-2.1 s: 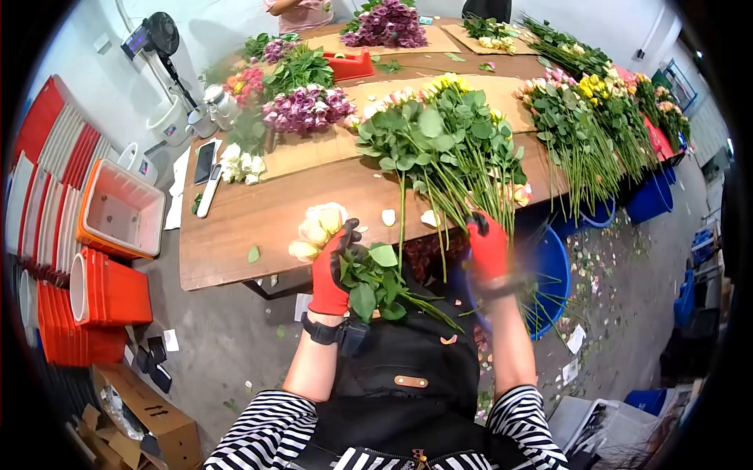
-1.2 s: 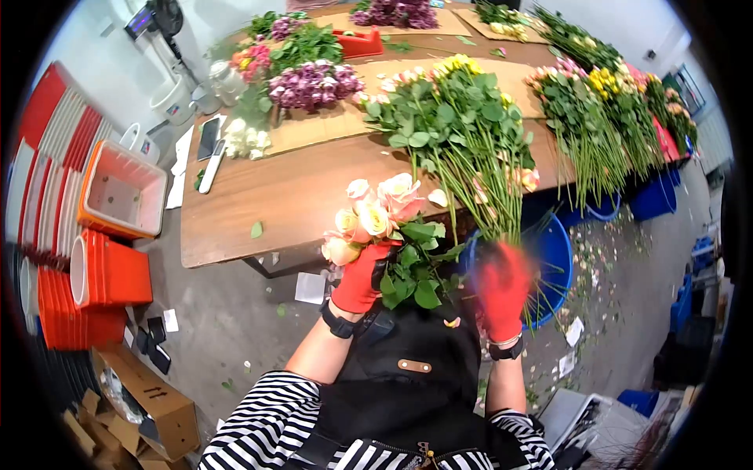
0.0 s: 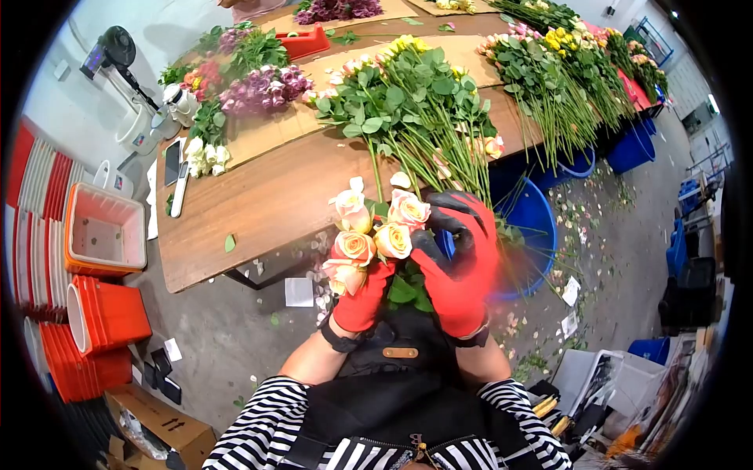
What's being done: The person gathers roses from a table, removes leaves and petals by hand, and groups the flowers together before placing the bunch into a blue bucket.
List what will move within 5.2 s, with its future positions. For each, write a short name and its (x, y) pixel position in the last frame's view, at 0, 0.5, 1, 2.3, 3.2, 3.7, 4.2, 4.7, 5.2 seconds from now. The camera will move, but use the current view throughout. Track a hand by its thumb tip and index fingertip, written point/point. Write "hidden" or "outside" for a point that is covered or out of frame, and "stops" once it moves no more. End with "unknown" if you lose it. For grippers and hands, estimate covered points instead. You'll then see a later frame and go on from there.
bunch of peach roses: (379, 244) (372, 236) (376, 239) (381, 256) (363, 235) (352, 215) (439, 141) hidden hidden
left hand: (389, 257)/(380, 236) (387, 266)/(393, 247) (390, 264)/(394, 244) (385, 258)/(391, 232) (305, 206)/(338, 186) (309, 189)/(323, 178) (356, 171)/(369, 153) (333, 159)/(374, 146) (326, 190)/(396, 175)
right hand: (414, 240)/(434, 216) (447, 229)/(450, 215) (413, 238)/(432, 217) (422, 252)/(413, 210) (445, 266)/(473, 196) (430, 284)/(428, 237) (506, 248)/(509, 220) (531, 96)/(543, 76) (403, 231)/(398, 207)

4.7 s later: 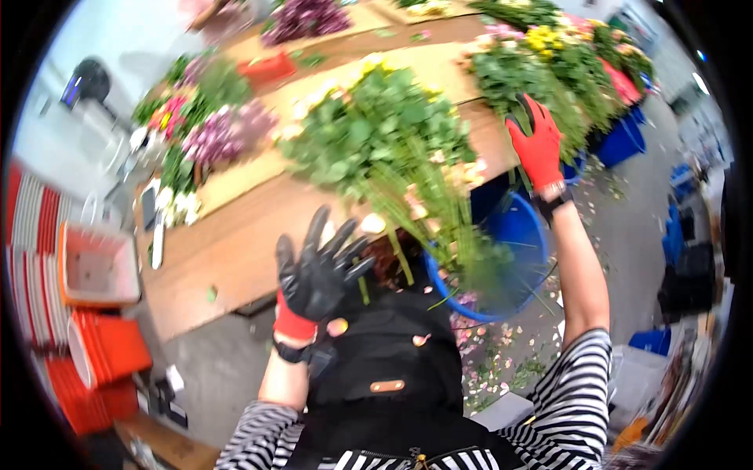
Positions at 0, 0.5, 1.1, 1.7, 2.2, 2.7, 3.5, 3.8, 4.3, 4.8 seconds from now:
long-stemmed peach rose: hidden hidden (322, 212) (331, 159) (330, 207) (335, 251) hidden hidden hidden hidden
bunch of peach roses: hidden hidden hidden hidden hidden hidden hidden hidden (378, 153) (321, 260)
left hand: (283, 236)/(327, 211) (275, 278)/(349, 250) (298, 294)/(337, 279) (294, 296)/(302, 278) (260, 252)/(277, 233) (294, 283)/(283, 248) (305, 274)/(320, 259) (317, 293)/(325, 276) (289, 256)/(304, 237) (274, 267)/(286, 246)
right hand: (509, 125)/(524, 100) (361, 306)/(354, 284) (381, 260)/(380, 247) (370, 230)/(356, 216) (409, 307)/(404, 293) (423, 332)/(427, 315) (508, 290)/(522, 278) (416, 234)/(426, 221) (447, 286)/(446, 269) (427, 323)/(427, 306)

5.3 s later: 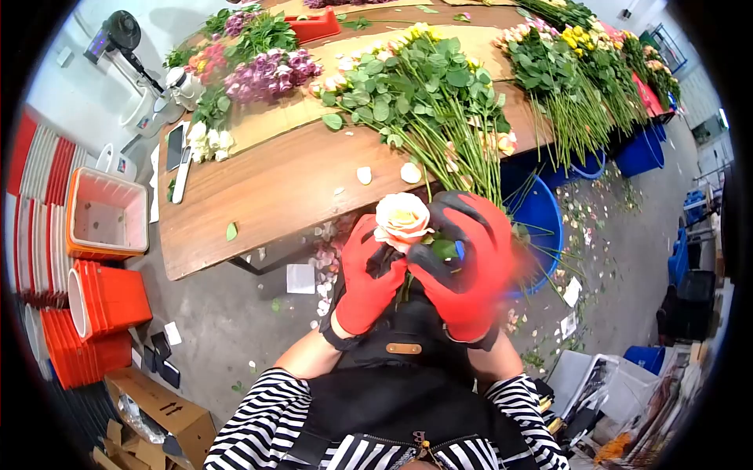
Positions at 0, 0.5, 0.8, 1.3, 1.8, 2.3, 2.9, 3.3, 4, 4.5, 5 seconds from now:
bunch of peach roses: (409, 233) (402, 219) (414, 236) (403, 236) (402, 241) (402, 231) (415, 231) (409, 223) (410, 229) (411, 223) (363, 220)
left hand: (403, 256)/(392, 229) (386, 246)/(375, 213) (404, 264)/(399, 222) (396, 262)/(393, 220) (389, 266)/(385, 226) (384, 257)/(387, 217) (410, 240)/(393, 208) (412, 245)/(393, 213) (413, 244)/(402, 214) (414, 243)/(391, 215) (323, 216)/(326, 190)
right hand: (422, 253)/(445, 216) (482, 243)/(465, 216) (433, 236)/(451, 191) (480, 213)/(471, 191) (426, 242)/(442, 213) (473, 217)/(474, 179) (461, 257)/(469, 219) (420, 243)/(449, 208) (491, 231)/(475, 209) (429, 230)/(449, 207) (473, 191)/(462, 177)

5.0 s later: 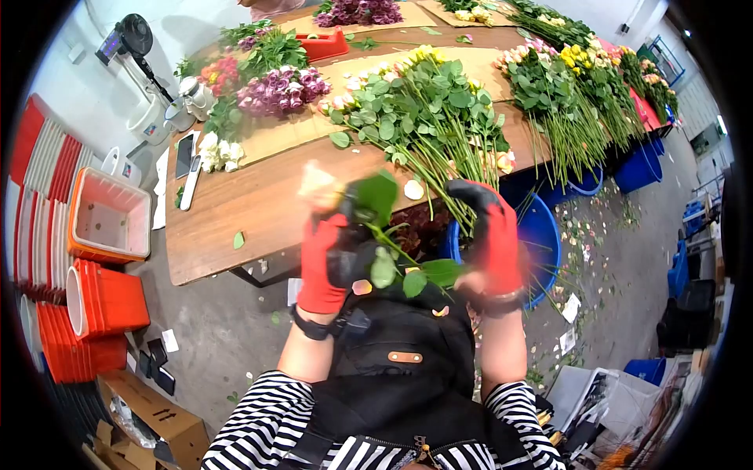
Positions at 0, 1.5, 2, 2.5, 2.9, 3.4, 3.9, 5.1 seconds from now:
bunch of peach roses: (371, 229) (355, 213) (370, 231) (381, 234) (379, 234) (372, 223) (328, 234) (309, 230)
left hand: (334, 224)/(337, 200) (358, 242)/(356, 232) (391, 257)/(364, 220) (396, 246)/(363, 215) (402, 250)/(371, 218) (364, 242)/(338, 207) (303, 213)/(313, 196) (281, 199)/(292, 184)
right hand: (472, 202)/(463, 190) (439, 277)/(443, 253) (393, 253)/(422, 206) (427, 231)/(429, 181) (424, 228)/(443, 201) (461, 231)/(463, 204) (432, 190)/(440, 172) (427, 173)/(435, 161)

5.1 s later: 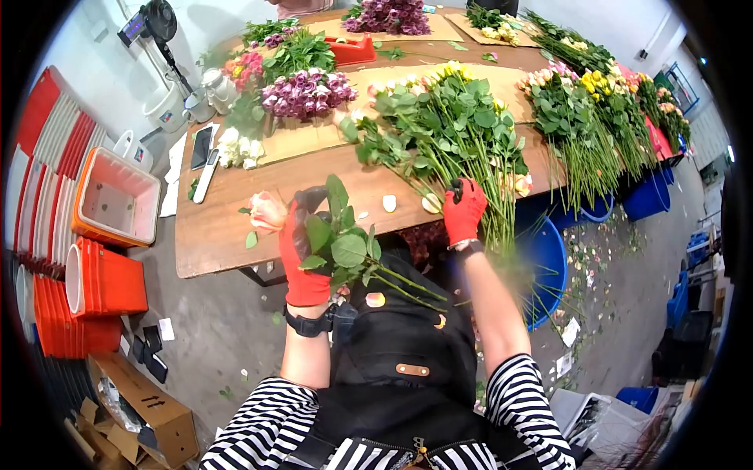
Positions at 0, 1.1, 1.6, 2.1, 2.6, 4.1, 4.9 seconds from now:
bunch of peach roses: (335, 241) (379, 251) (410, 278) (397, 263) (409, 276) (400, 275) (384, 293)
left hand: (311, 207)/(322, 193) (366, 256)/(373, 248) (399, 294)/(413, 258) (399, 272)/(398, 258) (415, 288)/(418, 276) (407, 279)/(406, 235) (356, 262)/(374, 246)
right hand: (449, 191)/(458, 179) (455, 282)/(474, 249) (462, 295)/(490, 264) (491, 263)/(486, 240) (466, 276)/(480, 247) (466, 253)/(458, 235) (444, 274)/(431, 251)

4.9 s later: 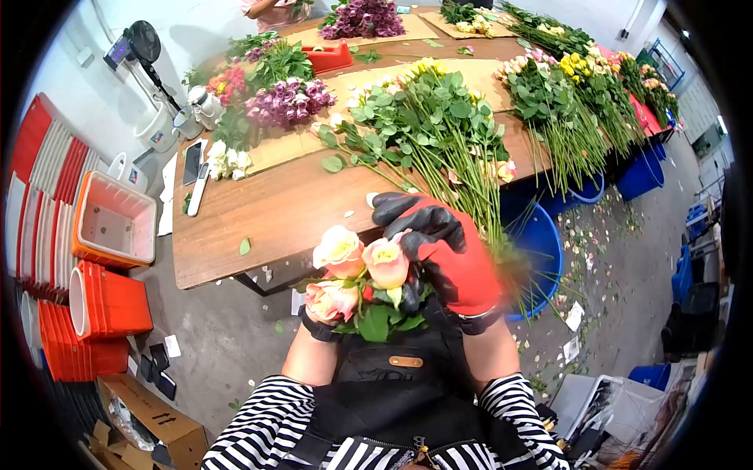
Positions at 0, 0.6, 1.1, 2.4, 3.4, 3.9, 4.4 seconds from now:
bunch of peach roses: (367, 282) (324, 236) (318, 236) (332, 240) (359, 240) (338, 230) (338, 234)
long-stemmed peach rose: (362, 155) (362, 155) (349, 150) (358, 219) hidden hidden hidden
long-stemmed peach rose: hidden hidden hidden hidden hidden (386, 129) (408, 139)
left hand: (336, 254)/(355, 238) (291, 211)/(300, 198) (289, 201)/(298, 187) (340, 232)/(339, 210) (330, 205)/(339, 192) (318, 197)/(328, 181) (314, 197)/(324, 180)
right hand: (408, 250)/(394, 229) (398, 200)/(402, 179) (418, 205)/(423, 191) (441, 288)/(442, 275) (479, 214)/(484, 193) (458, 215)/(461, 202) (463, 268)/(457, 261)

